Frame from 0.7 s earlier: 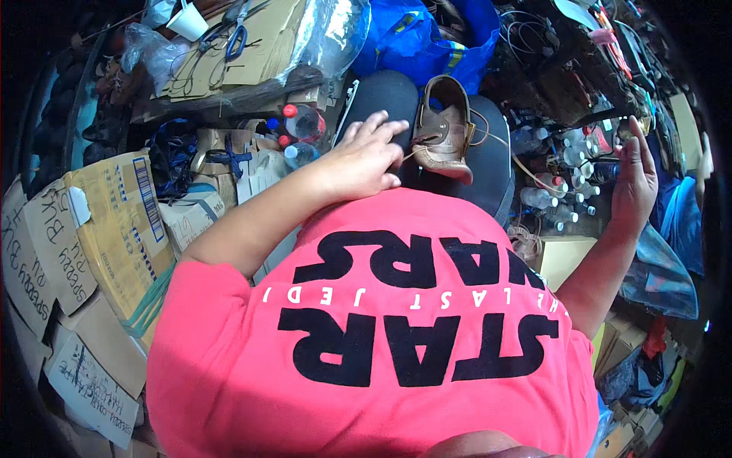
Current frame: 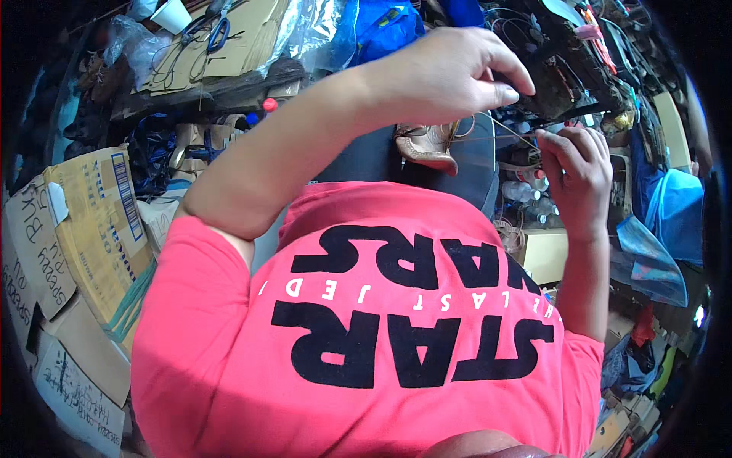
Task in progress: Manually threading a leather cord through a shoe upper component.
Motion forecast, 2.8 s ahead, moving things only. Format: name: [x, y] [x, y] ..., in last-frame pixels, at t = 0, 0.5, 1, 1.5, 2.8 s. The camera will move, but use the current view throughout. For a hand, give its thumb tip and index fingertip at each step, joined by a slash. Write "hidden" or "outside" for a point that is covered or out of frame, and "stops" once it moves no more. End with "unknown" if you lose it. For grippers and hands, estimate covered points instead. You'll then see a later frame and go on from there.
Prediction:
tan leather cord: [499, 124] [451, 131] [458, 147] [445, 123] [500, 104]
brown leather shoe upper: [427, 140] [427, 140] [431, 125] [429, 125] [434, 139]
left hand: [515, 97]/[522, 91] [313, 39]/[314, 34] [396, 141]/[399, 111] [378, 19]/[389, 56] [496, 86]/[489, 78]
right hand: [547, 146]/[546, 137] [591, 165]/[590, 161] [474, 185]/[479, 157] [486, 136]/[489, 133] [498, 154]/[472, 157]

